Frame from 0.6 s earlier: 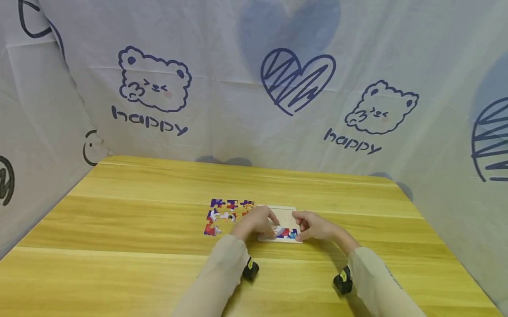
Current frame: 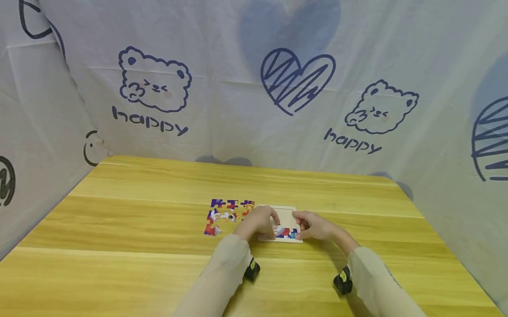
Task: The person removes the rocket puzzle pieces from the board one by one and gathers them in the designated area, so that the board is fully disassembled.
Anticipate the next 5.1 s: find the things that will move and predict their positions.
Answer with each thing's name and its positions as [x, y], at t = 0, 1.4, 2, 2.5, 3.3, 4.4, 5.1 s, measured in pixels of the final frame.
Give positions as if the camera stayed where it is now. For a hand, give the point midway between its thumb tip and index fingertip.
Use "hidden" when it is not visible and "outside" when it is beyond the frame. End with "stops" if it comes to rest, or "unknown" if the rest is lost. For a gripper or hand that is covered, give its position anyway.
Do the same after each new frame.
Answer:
white and purple puzzle piece: [280, 232] [271, 223] [252, 221] [238, 223] [229, 228] [226, 231] [226, 231]
left hand: [272, 229] [268, 212] [250, 210] [236, 211] [227, 218] [236, 214] [261, 215]

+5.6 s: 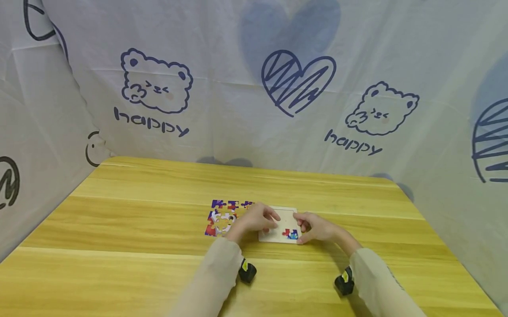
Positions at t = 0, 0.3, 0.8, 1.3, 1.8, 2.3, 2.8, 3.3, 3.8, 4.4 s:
red and blue puzzle piece: [291, 234] [291, 234] [291, 234] [291, 234] [292, 234] [292, 233] [293, 232] [283, 228] [267, 223] [251, 229]
left hand: [276, 220] [280, 223] [283, 226] [283, 229] [284, 229] [285, 227] [285, 226] [277, 220] [262, 215] [247, 221]

